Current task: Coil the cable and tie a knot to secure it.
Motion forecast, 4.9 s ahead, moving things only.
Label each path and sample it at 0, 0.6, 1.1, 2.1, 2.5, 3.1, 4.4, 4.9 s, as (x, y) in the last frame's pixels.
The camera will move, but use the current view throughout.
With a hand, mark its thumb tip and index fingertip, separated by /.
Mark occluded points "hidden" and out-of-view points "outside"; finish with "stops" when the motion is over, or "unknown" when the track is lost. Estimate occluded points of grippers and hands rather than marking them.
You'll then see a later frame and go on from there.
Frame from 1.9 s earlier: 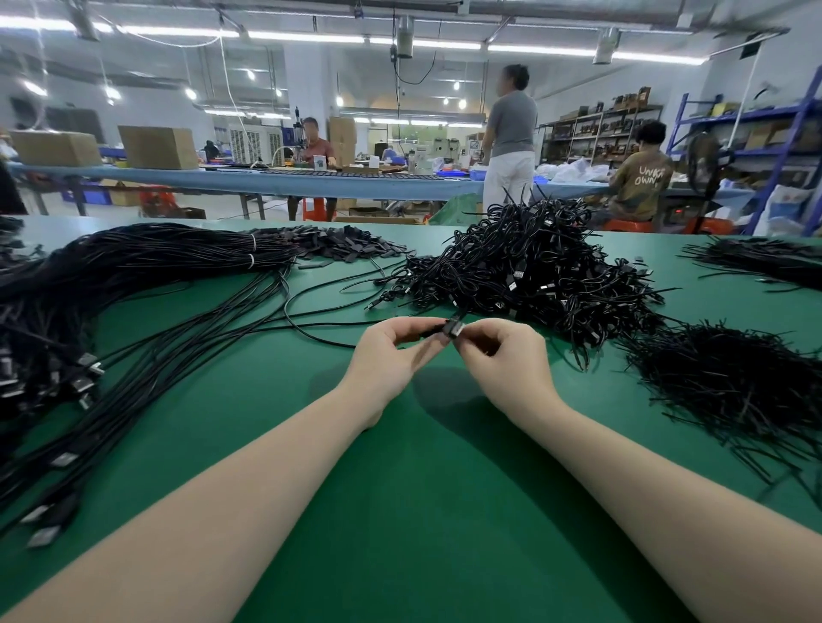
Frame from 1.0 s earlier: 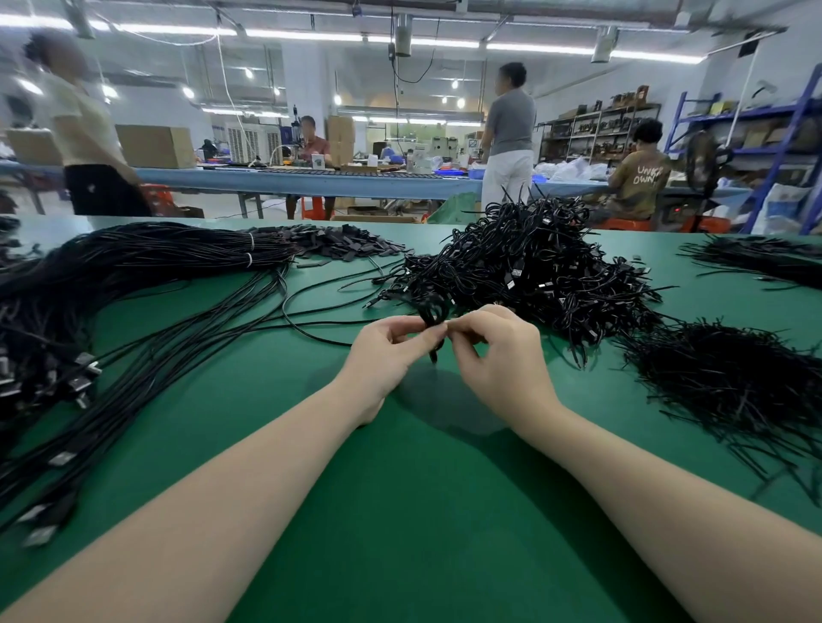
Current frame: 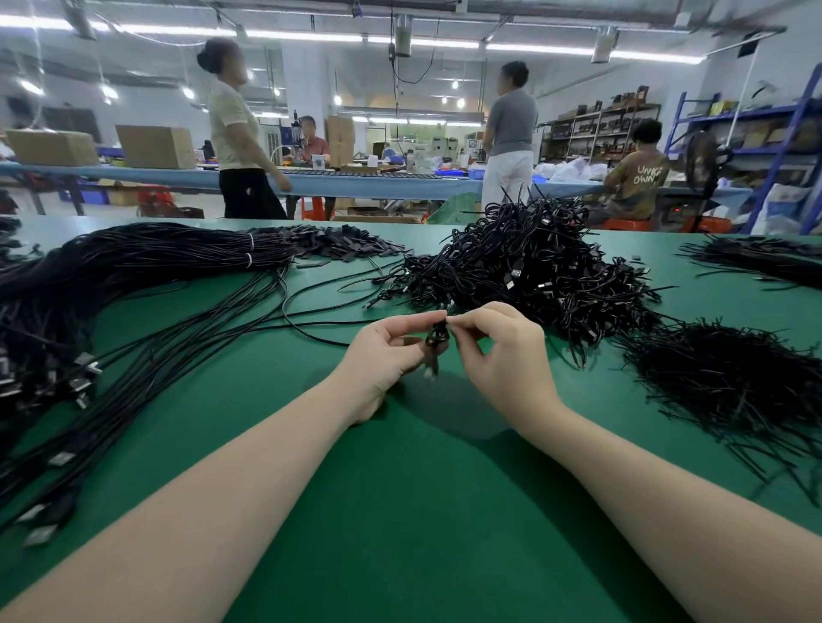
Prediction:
black USB cable: (435, 340) (419, 336) (467, 194) hidden hidden hidden hidden hidden
black USB cable: hidden hidden hidden hidden hidden hidden (381, 302) (370, 262)
left hand: (437, 350)/(445, 319) (434, 317)/(420, 345) (419, 318)/(435, 329) (129, 376)/(91, 385) (102, 369)/(98, 372) (299, 197)/(297, 213) (353, 183)/(364, 218) (344, 151)/(406, 171)
right hand: (459, 323)/(453, 324) (450, 328)/(435, 324) (493, 182)/(484, 177) (456, 353)/(455, 351) (457, 353)/(454, 353) (447, 341)/(450, 307) (436, 335)/(437, 363) (396, 330)/(382, 360)

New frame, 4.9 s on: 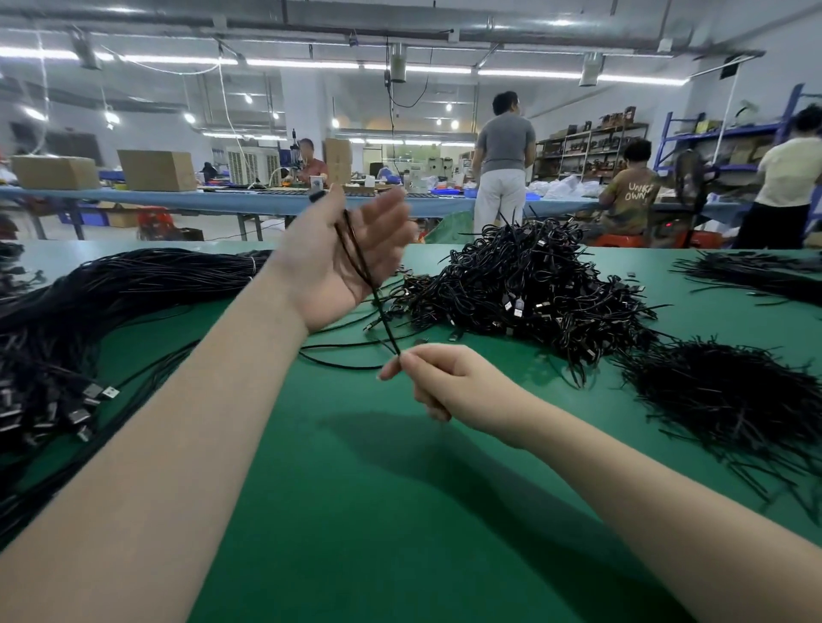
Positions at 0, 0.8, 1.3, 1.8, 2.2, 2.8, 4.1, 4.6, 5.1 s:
black USB cable: (372, 289) (402, 338) (409, 318) (431, 348) (435, 350) (427, 323) (438, 343) (424, 337) (421, 338)
left hand: (347, 184)/(407, 203) (443, 286)/(446, 367) (419, 244)/(429, 267) (456, 294)/(477, 340) (442, 296)/(464, 327) (445, 314)/(472, 345) (434, 351)/(417, 381) (423, 347)/(414, 376) (422, 344)/(419, 374)
right hand: (398, 354)/(385, 385) (460, 289)/(465, 326) (442, 334)/(423, 344) (436, 339)/(428, 355) (440, 330)/(430, 359) (430, 369)/(438, 391) (606, 322)/(641, 323) (664, 366)/(679, 366) (643, 318)/(652, 326)

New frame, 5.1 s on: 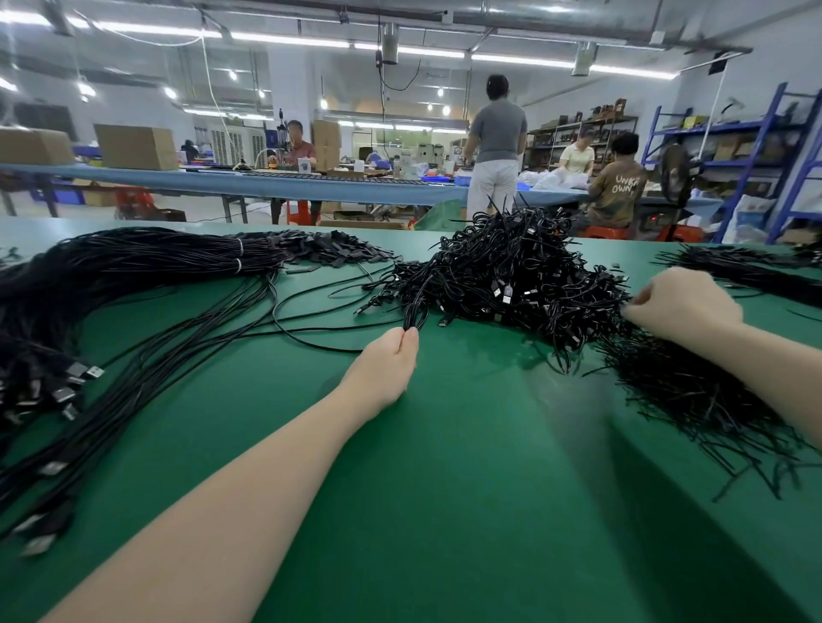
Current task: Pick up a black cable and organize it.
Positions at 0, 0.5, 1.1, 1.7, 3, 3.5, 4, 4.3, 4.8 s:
black USB cable: (411, 321) (423, 327) (478, 357) (417, 318) (430, 334) (436, 331) (426, 344) (425, 344) (434, 334)
black twist tie: (624, 312) (426, 329) (468, 346) (432, 329) hidden hidden hidden hidden hidden
left hand: (412, 327)/(408, 357) (432, 335)/(415, 358) (464, 356)/(449, 354) (423, 316)/(423, 317) (421, 314)/(448, 308) (428, 342)/(445, 320) (431, 313)/(408, 304) (424, 315)/(372, 296) (403, 332)/(392, 276)
right hand: (626, 305)/(634, 313) (430, 330)/(431, 328) (466, 337)/(474, 334) (431, 331)/(440, 333) (448, 331)/(447, 338) (450, 331)/(442, 332) (446, 331)/(437, 332) (445, 339)/(438, 338) (448, 326)/(441, 327)

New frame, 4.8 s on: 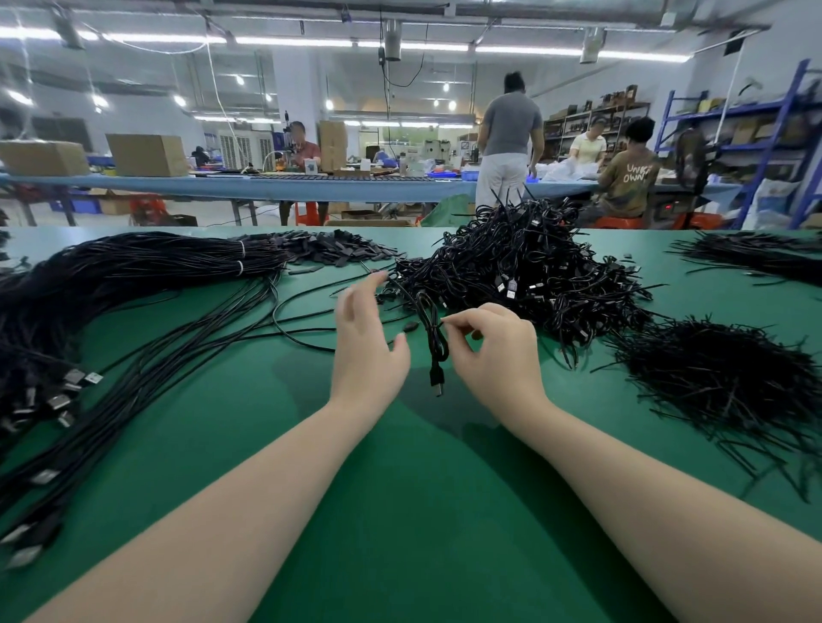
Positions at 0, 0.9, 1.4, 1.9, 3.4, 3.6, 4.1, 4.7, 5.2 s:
black USB cable: hidden hidden hidden hidden hidden hidden hidden (418, 298) (389, 279)
left hand: (401, 332)/(389, 274) (434, 304)/(403, 282) (428, 326)/(434, 293) (431, 310)/(418, 328) (332, 352)/(353, 349) (152, 378)/(156, 382) (93, 309)/(72, 341) (458, 267)/(459, 279) (336, 214)/(364, 221)
right hand: (448, 325)/(440, 326) (451, 319)/(443, 321) (444, 324)/(436, 328) (441, 322)/(434, 328) (438, 360)/(444, 360) (437, 359)/(442, 359) (438, 363)/(436, 362) (479, 253)/(478, 265) (419, 308)/(409, 328)

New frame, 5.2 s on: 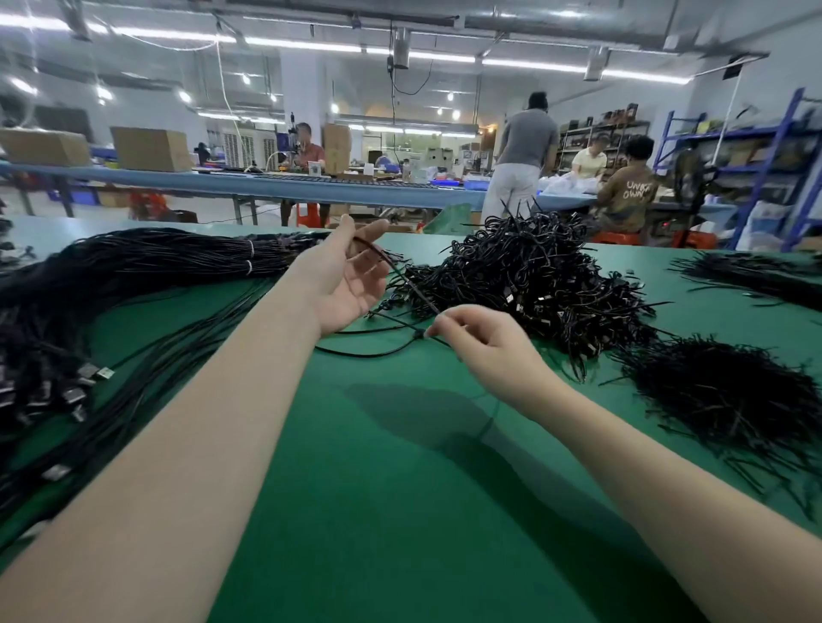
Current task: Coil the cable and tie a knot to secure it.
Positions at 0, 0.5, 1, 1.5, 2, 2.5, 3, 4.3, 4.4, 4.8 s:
black USB cable: (408, 285) (425, 313) (408, 303) (426, 263) (416, 260) (438, 310) (447, 310) (478, 372) (483, 370) (450, 339)
left hand: (359, 220)/(387, 227) (442, 282)/(451, 323) (445, 278)/(458, 329) (441, 212)/(446, 251) (419, 204)/(450, 218) (443, 257)/(450, 285) (450, 268)/(465, 288) (454, 377)/(438, 381) (437, 396)/(442, 395) (444, 352)/(427, 374)
right hand: (438, 315)/(427, 334) (449, 278)/(444, 312) (464, 269)/(465, 309) (454, 313)/(467, 349) (429, 302)/(413, 327) (447, 303)/(439, 312) (426, 316)/(448, 347) (486, 369)/(502, 379) (505, 367)/(512, 372) (611, 381)/(607, 369)

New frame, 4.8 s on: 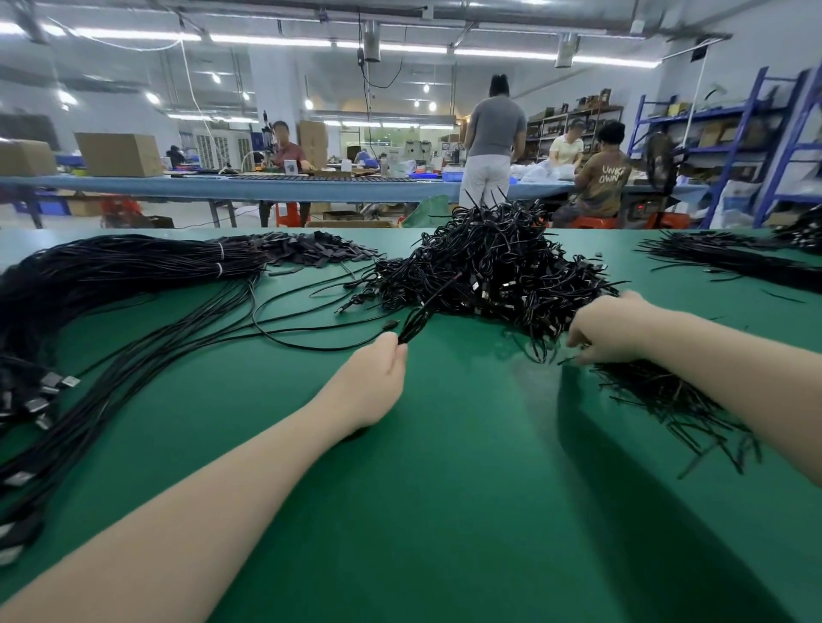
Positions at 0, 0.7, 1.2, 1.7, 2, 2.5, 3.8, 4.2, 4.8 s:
black USB cable: (411, 328) (391, 321) (391, 325) (395, 337) (441, 361) (421, 317) (430, 336) (456, 357) (414, 343)
black twist tie: hidden hidden (397, 331) (417, 344) (429, 353) hidden (452, 312) (474, 294) (465, 323)
left hand: (406, 340)/(389, 363) (392, 330)/(390, 360) (399, 334)/(384, 359) (391, 358)/(392, 347) (423, 358)/(412, 356) (420, 330)/(411, 348) (430, 346)/(411, 368) (445, 367)/(429, 380) (417, 348)/(398, 360)
right hand: (569, 359)/(567, 348) (553, 314)/(548, 318) (406, 328)/(398, 326) (398, 341)/(399, 341) (427, 339)/(436, 345) (427, 332)/(422, 333) (439, 320)/(440, 330) (484, 286)/(479, 294) (408, 322)/(408, 324)

